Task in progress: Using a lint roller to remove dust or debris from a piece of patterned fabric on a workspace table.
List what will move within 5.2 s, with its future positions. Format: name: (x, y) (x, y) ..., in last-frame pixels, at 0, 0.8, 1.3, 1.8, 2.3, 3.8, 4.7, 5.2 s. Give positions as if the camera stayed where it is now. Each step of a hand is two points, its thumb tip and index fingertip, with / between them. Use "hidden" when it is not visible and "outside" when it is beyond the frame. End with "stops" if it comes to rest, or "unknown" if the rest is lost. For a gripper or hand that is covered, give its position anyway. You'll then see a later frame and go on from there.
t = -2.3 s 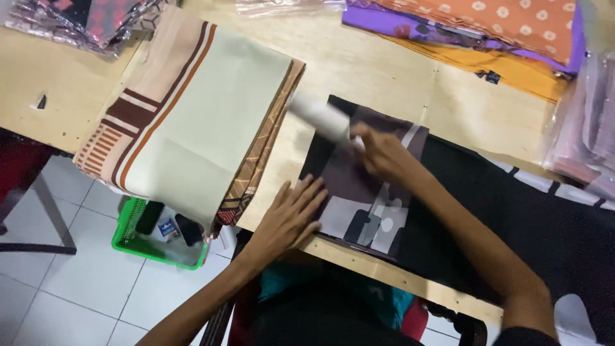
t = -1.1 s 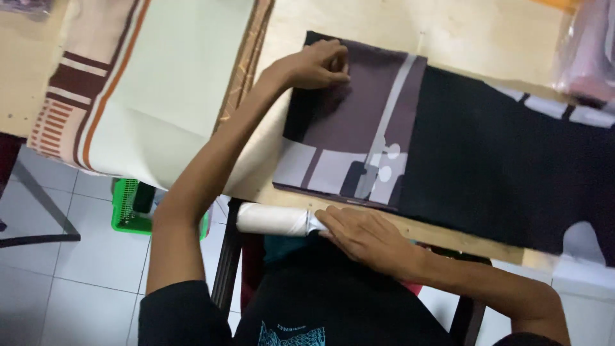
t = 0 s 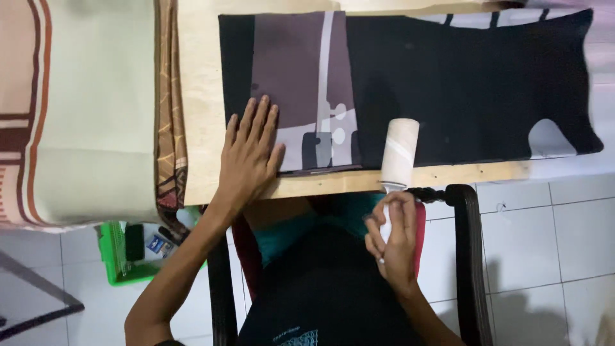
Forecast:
white lint roller: (399, 161) (384, 154) (453, 150) (559, 140) (505, 103) (251, 1) (236, 26) (249, 65)
left hand: (285, 144)/(277, 107) (364, 162)/(368, 117) (370, 168)/(383, 127) (372, 168)/(384, 127) (372, 147)/(377, 98) (256, 102)/(218, 80) (272, 122)/(255, 87) (256, 11)/(255, 24)
right hand: (394, 201)/(386, 199) (387, 200)/(377, 207) (452, 197)/(440, 194) (550, 179)/(534, 181) (500, 155)/(491, 141) (295, 29)/(288, 9) (269, 29)/(271, 22) (279, 69)/(272, 58)

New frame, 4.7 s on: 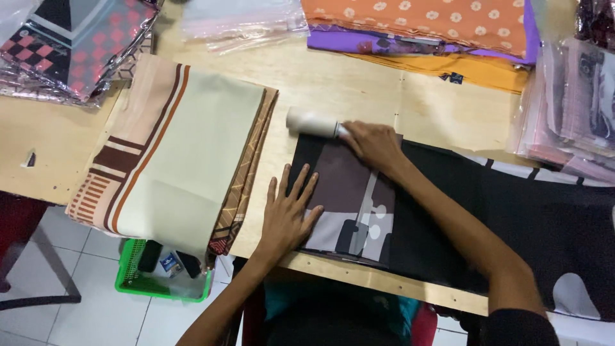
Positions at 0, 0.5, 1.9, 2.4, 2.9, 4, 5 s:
white lint roller: (317, 124) (317, 154) (284, 110) (280, 109) (230, 94) (371, 59) hidden
black, mauve and grey patterned fabric: (452, 221) (452, 221) (434, 216) (431, 216) (397, 205) (415, 210) (428, 214)
left hand: (323, 207)/(318, 175) (336, 120)/(331, 125) (301, 191)/(281, 190) (288, 200)/(292, 186) (270, 204)/(241, 177) (334, 209)/(335, 205) (339, 212)/(331, 207)
right hand: (342, 134)/(344, 127) (340, 164)/(337, 153) (317, 121)/(306, 118) (316, 121)/(303, 114) (274, 104)/(261, 104) (351, 62)/(351, 60) (398, 77)/(393, 80)

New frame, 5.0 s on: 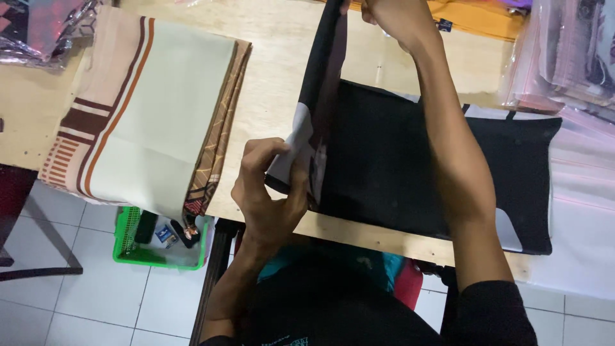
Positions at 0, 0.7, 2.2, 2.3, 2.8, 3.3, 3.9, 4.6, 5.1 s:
white lint roller: hidden (445, 26) (368, 125) (356, 130) (367, 64) (351, 85) (332, 95) (337, 187) (317, 239)
black, mauve and grey patterned fabric: (399, 159) (424, 164) (433, 164) stops
left hand: (297, 153)/(284, 144) (368, 196)/(381, 189) (398, 250)/(431, 213) (397, 250)/(433, 213) (393, 253)/(433, 212) (394, 253)/(432, 214) (407, 114)/(409, 106) (360, 108)/(367, 101) (360, 107)/(366, 101)
right hand: (371, 11)/(366, 16) (419, 27)/(416, 22) (399, 146)/(395, 133) (386, 141)/(383, 130) (390, 82)/(393, 68) (375, 96)/(377, 87) (381, 116)/(380, 100) (376, 199)/(371, 183) (359, 251)/(348, 234)

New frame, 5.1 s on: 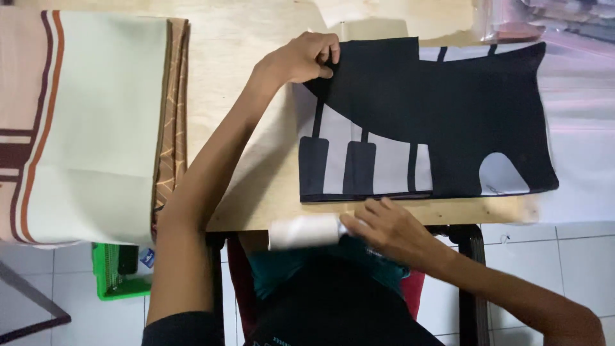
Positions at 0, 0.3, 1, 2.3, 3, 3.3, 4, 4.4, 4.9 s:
white lint roller: (311, 231) (361, 193) (475, 179) (433, 138) (414, 57) (366, 56) (409, 47) (412, 55) (390, 62)
left hand: (328, 74)/(333, 65) (343, 138)/(353, 101) (334, 191)/(358, 119) (336, 192)/(359, 116) (334, 160)/(336, 87) (342, 94)/(336, 52) (346, 84)/(332, 31) (346, 85)/(333, 30) (351, 102)/(349, 45)
right hand: (360, 233)/(344, 218) (376, 239)/(383, 251) (457, 216)/(442, 219) (416, 196)/(412, 179) (408, 102)/(417, 87) (371, 102)/(375, 96) (402, 98)/(408, 94) (406, 98)/(413, 92) (388, 101)/(399, 96)

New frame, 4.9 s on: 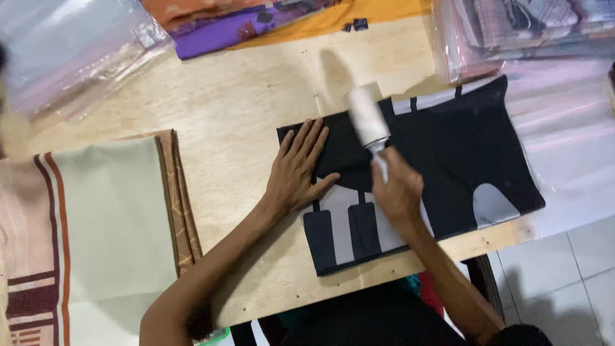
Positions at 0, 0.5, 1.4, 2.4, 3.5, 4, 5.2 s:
white lint roller: (369, 123) (360, 128) (393, 225) (433, 224) (443, 198) (369, 122) (374, 175)
left hand: (343, 175)/(329, 126) (344, 178)/(334, 129) (377, 245)/(386, 200) (380, 278)/(396, 236) (375, 236)/(376, 207) (347, 200)/(338, 138) (306, 146)/(325, 126)
right hand: (375, 159)/(384, 152) (365, 167)/(370, 161) (402, 269)/(409, 266) (432, 271)/(441, 271) (432, 251)/(442, 249) (377, 162)/(370, 156) (389, 221)/(399, 198)

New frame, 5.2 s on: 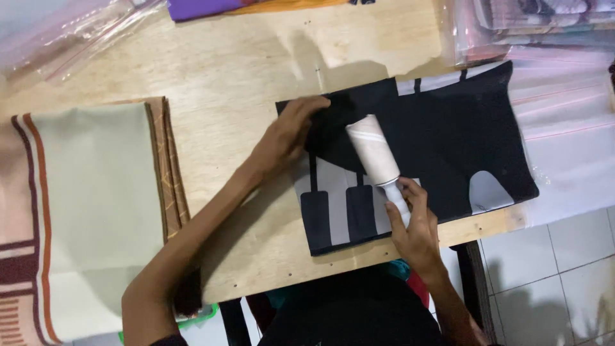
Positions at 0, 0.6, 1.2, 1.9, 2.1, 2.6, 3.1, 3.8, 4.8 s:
white lint roller: (377, 157) (314, 189) (358, 194) (295, 99) (293, 84) (356, 108) (422, 90) (466, 190) (513, 190)
left hand: (310, 122)/(330, 101) (312, 141)/(319, 121) (334, 198)/(339, 186) (362, 258)/(383, 220) (363, 259)/(384, 220) (344, 150)/(333, 109) (351, 162)/(335, 115) (418, 242)/(432, 189) (418, 234)/(433, 185)
right hand: (389, 203)/(400, 181) (355, 190)/(344, 181) (397, 202)/(389, 190) (331, 99)/(320, 87) (331, 90)/(322, 76) (373, 157)/(361, 149) (426, 132)/(417, 130) (461, 231)/(473, 224) (502, 236)/(521, 231)

